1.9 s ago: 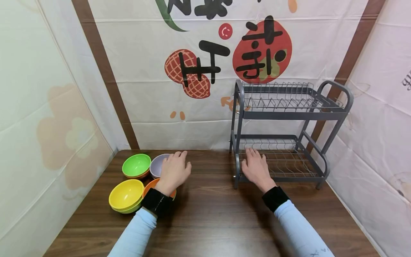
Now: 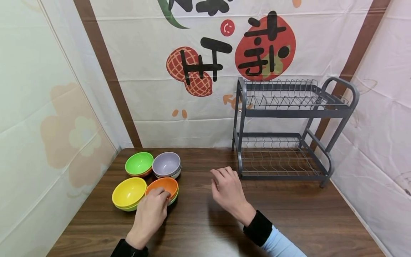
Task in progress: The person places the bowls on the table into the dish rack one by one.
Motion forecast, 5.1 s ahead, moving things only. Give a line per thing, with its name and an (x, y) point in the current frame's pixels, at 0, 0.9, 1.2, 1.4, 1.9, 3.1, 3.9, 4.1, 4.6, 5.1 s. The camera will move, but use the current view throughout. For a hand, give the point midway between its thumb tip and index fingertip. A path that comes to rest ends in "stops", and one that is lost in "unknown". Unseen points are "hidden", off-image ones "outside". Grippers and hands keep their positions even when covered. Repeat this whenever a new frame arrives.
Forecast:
orange bowl: (162, 188) (189, 171) (203, 168) (211, 165) (226, 164) (254, 139) (247, 139) stops
left hand: (161, 198) (182, 185) (196, 182) (203, 180) (218, 179) (231, 169) (234, 173) stops
right hand: (203, 175) (204, 176) (209, 177) (213, 178) (222, 181) (254, 146) (244, 140) (243, 140) (241, 142) (240, 144)

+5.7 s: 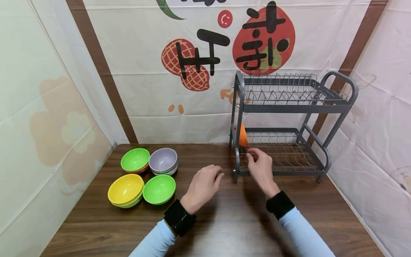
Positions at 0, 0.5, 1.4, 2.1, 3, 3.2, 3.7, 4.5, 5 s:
green bowl: (159, 189) (159, 189) (160, 187) (160, 187) (179, 181) (185, 178) (194, 175) (212, 165) (220, 162)
left hand: (215, 173) (207, 177) (160, 194) (157, 200) (175, 193) (181, 190) (190, 186) (204, 180) (211, 177)
right hand: (239, 153) (228, 171) (183, 187) (180, 191) (193, 184) (197, 182) (201, 177) (212, 176) (216, 178)

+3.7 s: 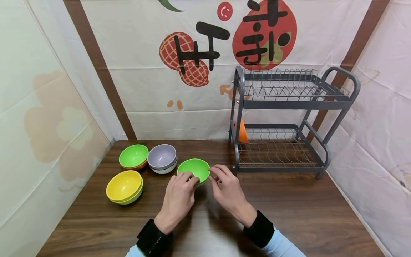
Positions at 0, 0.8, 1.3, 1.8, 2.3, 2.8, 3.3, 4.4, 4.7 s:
green bowl: (193, 171) (211, 162) (219, 159) (232, 156) (244, 151) (259, 136) (259, 127) (256, 129) (255, 130)
left hand: (189, 183) (203, 176) (210, 174) (221, 166) (220, 159) (230, 162) stops
right hand: (200, 174) (211, 173) (215, 175) (227, 170) (245, 163) (258, 144) (258, 130) (254, 132) (253, 133)

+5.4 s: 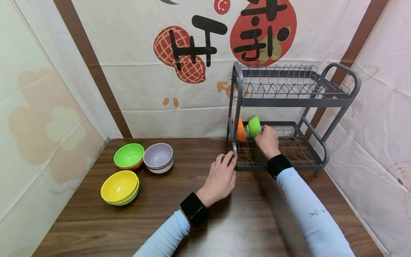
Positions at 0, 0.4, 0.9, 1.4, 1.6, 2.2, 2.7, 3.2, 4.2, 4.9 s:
lavender bowl: (159, 155) (159, 155) (159, 155) (159, 155) (159, 155) (159, 154) (160, 154) (160, 155) (170, 156) (182, 161)
left hand: (228, 164) (220, 164) (206, 170) (197, 169) (183, 162) (155, 164) (154, 164) (154, 163) (166, 165) (181, 172)
right hand: (251, 132) (247, 142) (226, 163) (216, 169) (209, 170) (182, 177) (183, 178) (185, 177) (189, 174) (197, 167)

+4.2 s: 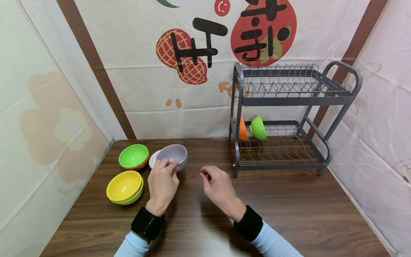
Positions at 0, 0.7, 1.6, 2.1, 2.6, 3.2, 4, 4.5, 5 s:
lavender bowl: (173, 156) (185, 161) (203, 159) (213, 158) (225, 152) (250, 146) (277, 128) (276, 123) (275, 125)
left hand: (169, 166) (184, 171) (200, 172) (204, 173) (216, 166) (225, 151) (233, 160) stops
right hand: (192, 174) (199, 166) (206, 167) (212, 172) (224, 167) (251, 159) (276, 134) (276, 125) (273, 125)

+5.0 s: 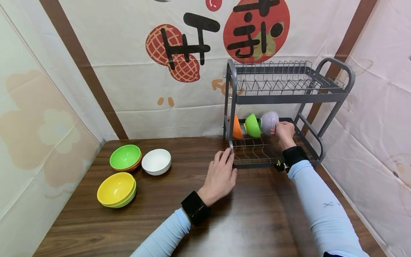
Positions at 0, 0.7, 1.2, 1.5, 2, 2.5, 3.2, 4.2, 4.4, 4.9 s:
left hand: (227, 161) (227, 162) (227, 162) (227, 161) (227, 162) (225, 162) (214, 170) (158, 169) (157, 171) (155, 177)
right hand: (268, 123) (270, 124) (270, 123) (270, 124) (271, 123) (257, 132) (243, 147) (187, 176) (185, 178) (184, 178)

